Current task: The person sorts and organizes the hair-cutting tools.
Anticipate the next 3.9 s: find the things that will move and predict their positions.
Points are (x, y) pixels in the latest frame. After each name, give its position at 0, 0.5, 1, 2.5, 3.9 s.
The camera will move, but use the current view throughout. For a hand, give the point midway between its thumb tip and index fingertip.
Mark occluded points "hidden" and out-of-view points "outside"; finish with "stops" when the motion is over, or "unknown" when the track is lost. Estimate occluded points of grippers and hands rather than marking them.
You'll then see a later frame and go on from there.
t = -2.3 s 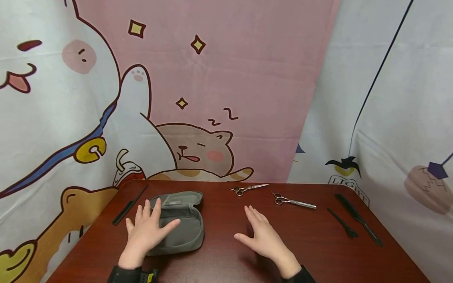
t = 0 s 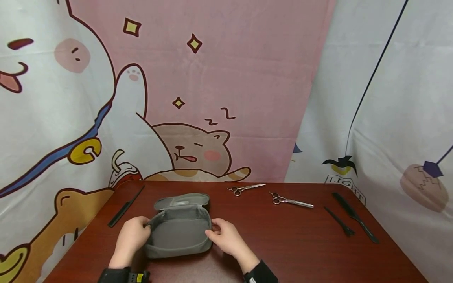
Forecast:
gray zippered fabric case: (179, 227) (199, 225) (217, 225) (238, 232) (238, 232)
left hand: (151, 227) (170, 225) (189, 224) (211, 232) (211, 234)
right hand: (210, 228) (229, 225) (250, 225) (271, 235) (281, 213)

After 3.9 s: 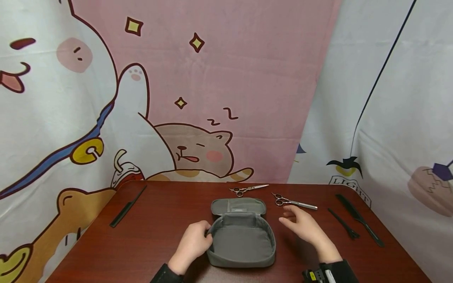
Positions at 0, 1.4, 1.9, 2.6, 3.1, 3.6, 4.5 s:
silver thinning shears: (294, 203) (294, 203) (292, 203) (292, 205) (292, 206) (292, 206) (281, 196)
right hand: (285, 215) (302, 202) (302, 206) (305, 211) (305, 214) (305, 213) (293, 205)

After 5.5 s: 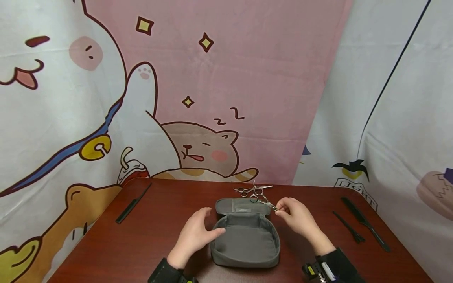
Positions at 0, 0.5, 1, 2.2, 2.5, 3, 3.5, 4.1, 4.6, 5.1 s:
silver thinning shears: (267, 203) (254, 210) (247, 219) (242, 228) (242, 228) (237, 223) (230, 216) (221, 208) (214, 201) (212, 201)
left hand: (219, 221) (225, 215) (231, 217) (231, 224) (230, 224) (225, 220) (218, 215) (209, 208) (201, 201) (198, 199)
right hand: (280, 212) (268, 219) (260, 226) (255, 233) (254, 232) (253, 223) (266, 207) (276, 201) stops

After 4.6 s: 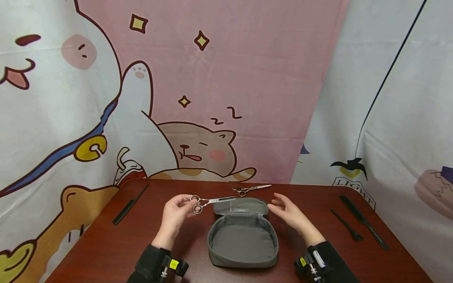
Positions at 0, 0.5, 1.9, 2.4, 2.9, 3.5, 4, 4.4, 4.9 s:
silver thinning shears: (212, 201) (209, 201) (208, 198) (209, 195) (208, 193) (213, 191) (219, 190) (224, 190) (230, 190)
left hand: (198, 201) (195, 200) (194, 196) (194, 194) (194, 192) (198, 192) (204, 191) (208, 191) (213, 191)

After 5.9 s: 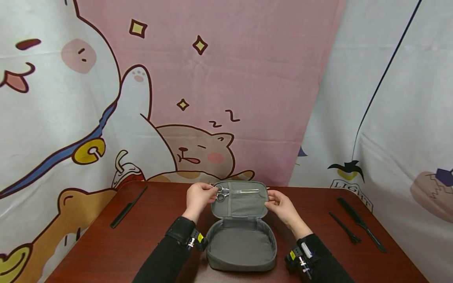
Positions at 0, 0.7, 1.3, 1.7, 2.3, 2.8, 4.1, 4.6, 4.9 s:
gray zippered fabric case: (241, 229) (240, 229) (240, 230) (240, 230) (241, 231) (240, 233) (240, 239) stops
silver thinning shears: (236, 192) (238, 192) (238, 191) (238, 193) (238, 194) (238, 197) (235, 207) stops
left hand: (218, 191) (221, 190) (217, 205) (219, 221) (217, 232) (212, 236) stops
right hand: (268, 200) (267, 199) (267, 200) (267, 201) (267, 202) (266, 205) (267, 213) (269, 200) (268, 198)

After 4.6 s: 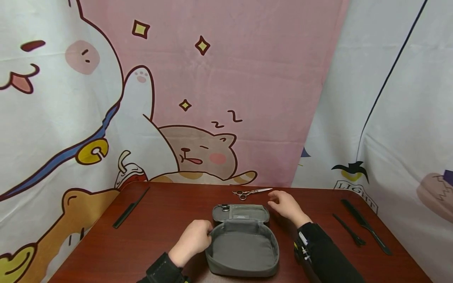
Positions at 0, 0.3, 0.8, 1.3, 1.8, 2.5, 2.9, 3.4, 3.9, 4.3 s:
silver pointed hair scissors: (251, 193) (251, 193) (251, 193) (250, 189) (252, 188) (253, 195) (256, 197) (260, 200) (267, 196) (270, 192)
right hand: (271, 201) (271, 198) (268, 196) (268, 196) (268, 199) (270, 203) (272, 207) (277, 208) (281, 206) (284, 203)

